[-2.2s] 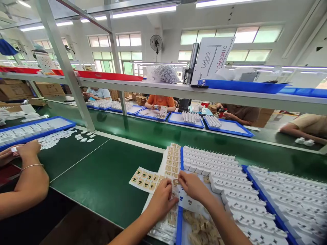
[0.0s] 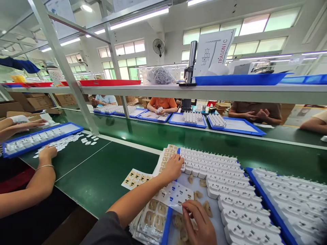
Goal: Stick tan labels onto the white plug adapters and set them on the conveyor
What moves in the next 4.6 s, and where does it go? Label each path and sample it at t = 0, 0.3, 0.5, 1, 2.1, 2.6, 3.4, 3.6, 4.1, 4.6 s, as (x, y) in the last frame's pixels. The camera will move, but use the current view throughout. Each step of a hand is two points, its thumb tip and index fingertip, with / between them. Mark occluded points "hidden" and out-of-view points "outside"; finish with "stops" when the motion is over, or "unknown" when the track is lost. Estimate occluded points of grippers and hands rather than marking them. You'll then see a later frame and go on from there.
white plug adapter: (182, 165) (176, 170) (170, 179) (169, 178) (170, 184) (169, 186) (170, 184) stops
tan label: (181, 203) (180, 204) (178, 206) (175, 195) (176, 195) (176, 196) (176, 195) (176, 195) (175, 196) (172, 195)
left hand: (179, 169)/(184, 164) (176, 176)/(174, 165) (170, 183)/(170, 169) (171, 194)/(176, 184) (177, 204)/(180, 187) (177, 205)/(180, 187) (178, 205)/(181, 189) (178, 205)/(181, 188) (178, 204)/(180, 189) (176, 204)/(174, 188)
right hand: (186, 210)/(182, 206) (185, 213)/(182, 209) (184, 212)/(181, 209) (179, 192)/(179, 195) (182, 193)/(180, 192) (182, 193)/(180, 192) (180, 192)/(180, 193) (180, 192)/(180, 193) (179, 190)/(181, 188) (177, 191)/(172, 188)

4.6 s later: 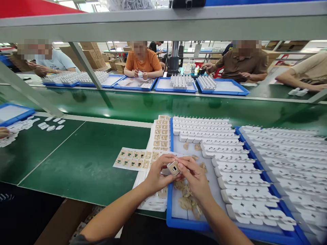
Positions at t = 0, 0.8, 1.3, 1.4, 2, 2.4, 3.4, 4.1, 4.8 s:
white sheet of tan labels: (148, 161) (148, 161) (148, 161) (148, 161) (148, 161) (152, 161) (156, 171) (159, 179) (153, 159)
white plug adapter: (174, 167) (175, 170) (175, 169) (175, 171) (151, 144) (100, 139) (97, 145) stops
left hand: (178, 175)/(174, 162) (177, 173)/(178, 167) (179, 176)/(177, 164) (180, 177)/(178, 164) (151, 148)/(144, 140) (104, 141)/(95, 137) (159, 161)/(158, 159) (167, 168)/(164, 165) (204, 156)/(200, 146)
right hand: (178, 164)/(172, 161) (178, 167)/(175, 164) (181, 164)/(176, 162) (180, 165)/(177, 164) (195, 186)/(192, 188) (178, 174)/(176, 168) (176, 163)/(169, 160) (173, 173)/(167, 175) (187, 187)/(185, 189)

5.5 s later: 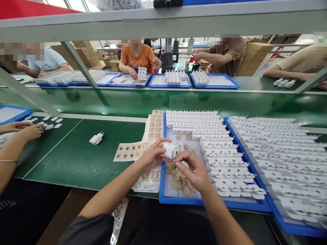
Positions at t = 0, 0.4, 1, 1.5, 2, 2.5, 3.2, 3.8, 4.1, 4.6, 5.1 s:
left hand: (167, 150)/(170, 142) (170, 159)/(171, 146) (172, 162)/(172, 150) (173, 162)/(172, 150) (173, 161)/(172, 150) (173, 161)/(172, 151) (172, 162)/(167, 153) (171, 162)/(170, 158) (171, 162)/(170, 158) stops
right hand: (178, 163)/(178, 163) (175, 158)/(175, 159) (181, 152)/(182, 153) (179, 153)/(179, 153) (177, 152)/(179, 153) (176, 152)/(178, 153) (174, 154)/(171, 149) (174, 156)/(173, 154) (175, 156)/(172, 155) (168, 161)/(170, 153) (176, 153)/(171, 150)

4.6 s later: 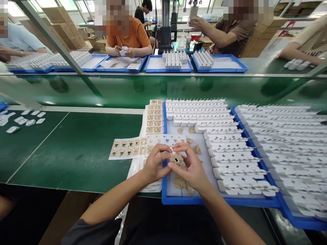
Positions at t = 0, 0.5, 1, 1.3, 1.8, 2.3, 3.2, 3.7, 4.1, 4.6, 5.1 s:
white sheet of tan labels: (147, 146) (147, 146) (147, 146) (147, 146) (156, 143) (151, 143) (153, 144) stops
white plug adapter: (176, 158) (174, 158) (175, 161) (173, 156) (124, 127) (85, 130) (84, 131) (84, 131) (84, 131) hidden hidden
tan label: hidden hidden hidden hidden hidden hidden hidden hidden hidden (156, 144) (172, 162)
left hand: (175, 163)/(173, 157) (176, 164)/(173, 156) (176, 165)/(175, 158) (174, 160)/(171, 151) (128, 132)/(122, 125) (92, 133)/(83, 129) (146, 149)/(150, 137) (148, 152)/(150, 137) (147, 151)/(149, 137) (147, 152)/(149, 137) (147, 143)/(149, 134)
right hand: (172, 162)/(174, 153) (181, 153)/(175, 149) (182, 153)/(178, 152) (186, 164)/(182, 165) (193, 153)/(187, 154) (153, 148)/(148, 144) (150, 149)/(147, 146) (150, 152)/(147, 148) (151, 146)/(148, 148) (158, 137)/(157, 139) (176, 159)/(173, 161)

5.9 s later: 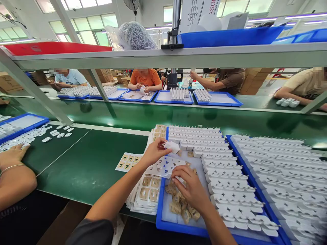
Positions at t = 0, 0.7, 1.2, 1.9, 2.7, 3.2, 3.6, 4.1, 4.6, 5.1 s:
white plug adapter: (172, 146) (167, 165) stops
tan label: (171, 179) (168, 173) (171, 169) stops
left hand: (172, 150)/(169, 144) (169, 173)/(172, 158) (171, 178)/(173, 162) (172, 177)/(172, 162) (171, 176)/(172, 162) (171, 176)/(173, 161) (171, 176)/(173, 161) (171, 176)/(173, 162) (172, 177)/(172, 162) (170, 175)/(170, 162)
right hand: (175, 177)/(172, 179) (170, 170)/(171, 172) (175, 164)/(176, 165) (175, 164)/(176, 165) (174, 167)/(174, 167) (175, 163)/(176, 164) (174, 163)/(176, 164) (174, 163)/(175, 164) (173, 164)/(174, 164) (170, 168)/(172, 160)

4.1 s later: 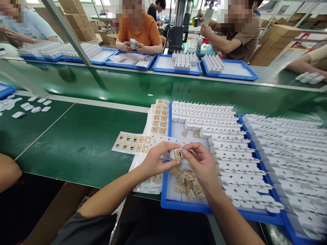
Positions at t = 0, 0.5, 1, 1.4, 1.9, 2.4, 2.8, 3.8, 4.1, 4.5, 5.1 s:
white sheet of tan labels: (150, 144) (150, 144) (150, 144) (150, 144) (150, 144) (150, 144) (150, 144) (150, 144) (150, 144) (149, 148) (156, 148)
white plug adapter: (176, 154) (176, 155) (177, 153) (175, 155) (178, 158) (178, 159) (178, 159) (172, 148) (149, 128) (104, 123) (96, 126)
tan label: (179, 154) (178, 155) (179, 154) (175, 156) (177, 160) (177, 162) (177, 161) (190, 161) hidden hidden hidden
left hand: (180, 163)/(182, 147) (180, 164)/(182, 148) (178, 161)/(180, 148) (179, 164)/(176, 151) (178, 163)/(179, 155) (178, 163)/(180, 157) (178, 163)/(180, 156) (172, 153)/(172, 141) (151, 134)/(147, 122) (109, 124)/(100, 117) (150, 145)/(155, 135)
right hand: (184, 150)/(185, 150) (183, 150)/(184, 150) (179, 154)/(182, 145) (181, 152)/(176, 148) (181, 154)/(177, 152) (181, 154)/(178, 152) (178, 155)/(178, 153) (192, 159)/(191, 159) (198, 150)/(196, 151) (176, 141)/(172, 136) (186, 140)/(178, 140)

